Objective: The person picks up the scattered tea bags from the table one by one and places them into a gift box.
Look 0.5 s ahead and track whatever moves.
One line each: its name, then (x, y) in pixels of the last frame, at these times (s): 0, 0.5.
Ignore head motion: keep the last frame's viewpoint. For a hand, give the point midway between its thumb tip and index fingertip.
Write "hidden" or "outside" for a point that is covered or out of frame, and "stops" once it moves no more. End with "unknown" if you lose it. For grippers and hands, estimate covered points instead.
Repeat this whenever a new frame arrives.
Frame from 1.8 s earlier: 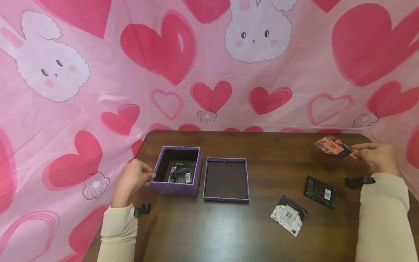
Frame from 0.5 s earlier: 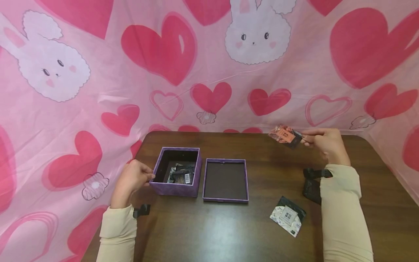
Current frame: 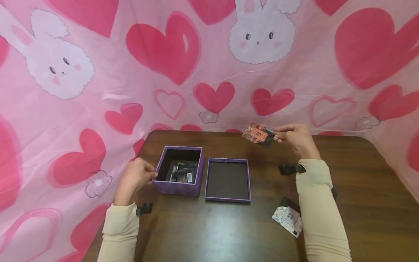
orange and black tea bag: (259, 135) (219, 141)
right hand: (277, 131) (237, 134)

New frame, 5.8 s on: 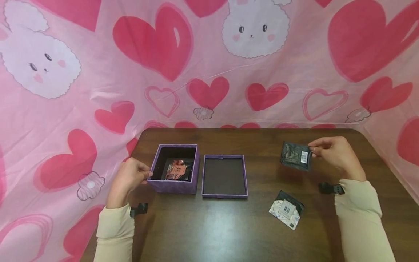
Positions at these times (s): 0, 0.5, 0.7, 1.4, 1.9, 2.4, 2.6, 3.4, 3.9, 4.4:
black tea bag with barcode: (296, 156) (263, 147) (251, 147) (199, 146) (176, 151) (177, 169) stops
right hand: (313, 148) (277, 140) (265, 138) (208, 136) (185, 140) (195, 144) (202, 142) (243, 145) (270, 151) (282, 167)

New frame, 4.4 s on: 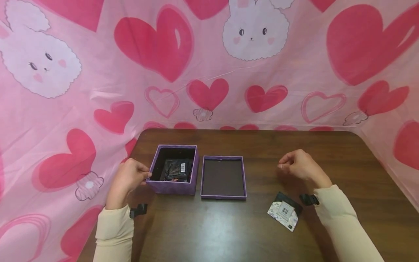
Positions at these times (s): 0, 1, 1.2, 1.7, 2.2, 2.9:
white and black tea bag: (285, 211) (285, 211) (290, 214) (285, 208) (288, 198) (268, 179)
right hand: (281, 169) (283, 198) (285, 197) (289, 192) (291, 183) (275, 166)

